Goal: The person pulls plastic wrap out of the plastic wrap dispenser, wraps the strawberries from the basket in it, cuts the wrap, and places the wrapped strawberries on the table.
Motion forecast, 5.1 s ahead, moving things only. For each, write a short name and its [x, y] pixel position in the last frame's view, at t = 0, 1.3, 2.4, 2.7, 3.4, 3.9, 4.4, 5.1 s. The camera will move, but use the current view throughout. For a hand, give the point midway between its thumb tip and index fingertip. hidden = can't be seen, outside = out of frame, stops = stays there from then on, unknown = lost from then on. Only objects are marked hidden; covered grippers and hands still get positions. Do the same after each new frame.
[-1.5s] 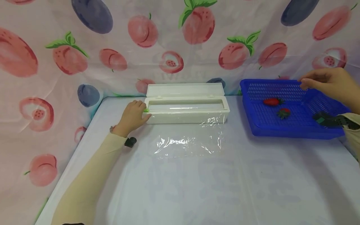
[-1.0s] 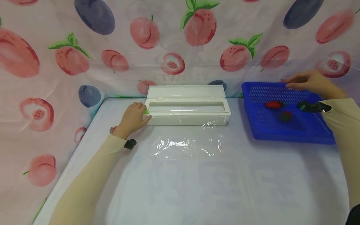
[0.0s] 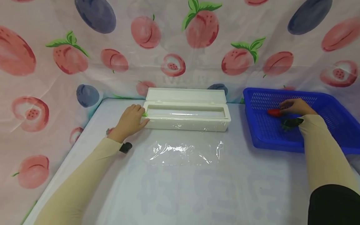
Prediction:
red strawberry: [274, 113] [273, 112] [270, 107] [277, 97] [243, 104] [208, 120] [191, 140] [188, 145]
left hand: [147, 117] [147, 115] [147, 115] [147, 115] [147, 114] [147, 114] [147, 113] [183, 145]
right hand: [280, 110] [277, 116] [272, 111] [278, 101] [244, 108] [211, 123] [194, 141] [191, 147]

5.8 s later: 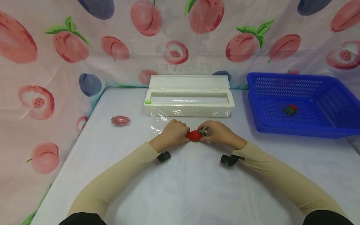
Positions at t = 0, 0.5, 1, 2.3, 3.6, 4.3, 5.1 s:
clear plastic wrap sheet: [191, 128] [191, 128] [190, 132] [192, 126] [200, 126] [194, 129] [193, 128]
left hand: [188, 137] [184, 136] [179, 144] [199, 133] [196, 128] [197, 125] [191, 127]
right hand: [200, 136] [211, 135] [223, 145] [221, 130] [213, 126] [201, 132] [200, 129]

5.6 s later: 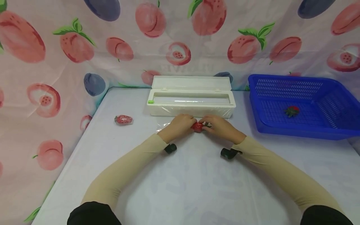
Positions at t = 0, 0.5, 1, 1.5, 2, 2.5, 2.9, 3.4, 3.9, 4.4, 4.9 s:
red strawberry: [197, 127] [198, 124] [197, 124] [199, 121] [198, 117] [199, 114] [198, 115] [197, 118] stops
clear plastic wrap sheet: [197, 124] [197, 122] [197, 122] [197, 121] [197, 117] [198, 114] [198, 115] [196, 118] [196, 119] [169, 119] [169, 119]
left hand: [195, 126] [196, 124] [196, 125] [199, 123] [196, 117] [197, 113] [196, 114] [195, 114] [194, 117] [181, 115] [152, 101]
right hand: [202, 126] [201, 125] [199, 125] [201, 124] [202, 118] [203, 114] [202, 115] [200, 117] [200, 120] [202, 118] [180, 105]

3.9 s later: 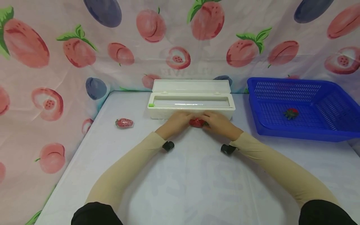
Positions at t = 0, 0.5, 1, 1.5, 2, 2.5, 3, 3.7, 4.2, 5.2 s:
clear plastic wrap sheet: [196, 122] [169, 121] stops
left hand: [194, 120] [181, 117] [152, 104] [158, 107] stops
right hand: [200, 122] [202, 120] [180, 108] [156, 106] [154, 108] [157, 106] [161, 106] [182, 107] [208, 108] [220, 108]

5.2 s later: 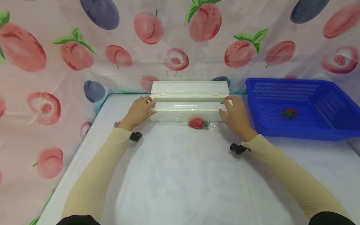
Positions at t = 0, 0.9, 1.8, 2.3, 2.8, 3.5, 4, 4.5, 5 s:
red strawberry: [196, 123] [193, 124] [193, 129] [196, 144] [197, 146] [198, 141] [199, 137] [198, 138] [197, 134]
clear plastic wrap sheet: [191, 122] [187, 123] [190, 127] [194, 139] [196, 145] [197, 141] [198, 137] [197, 139] [197, 134]
left hand: [156, 109] [183, 123] [189, 131] [191, 144] [194, 146] [195, 142] [194, 135] [195, 136] [190, 136]
right hand: [219, 108] [196, 124] [196, 130] [200, 144] [202, 146] [202, 142] [203, 135] [201, 140] [203, 134]

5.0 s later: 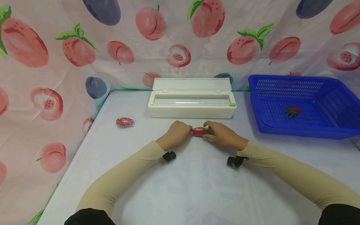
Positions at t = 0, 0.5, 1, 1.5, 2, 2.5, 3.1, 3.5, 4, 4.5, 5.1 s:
red strawberry: [199, 131] [196, 131] [203, 134] [203, 134] [202, 131] [204, 129] [201, 133] [198, 134] [197, 134] [194, 130] [170, 127]
clear plastic wrap sheet: [199, 131] [199, 132] [204, 134] [203, 134] [202, 131] [203, 133] [201, 134] [200, 135] [197, 135] [194, 131] [171, 128]
left hand: [192, 133] [190, 132] [196, 135] [199, 139] [197, 132] [202, 130] [200, 133] [195, 133] [198, 134] [192, 131] [169, 127]
right hand: [204, 131] [209, 130] [204, 132] [203, 136] [202, 133] [204, 129] [203, 134] [205, 133] [201, 134] [199, 131] [183, 131]

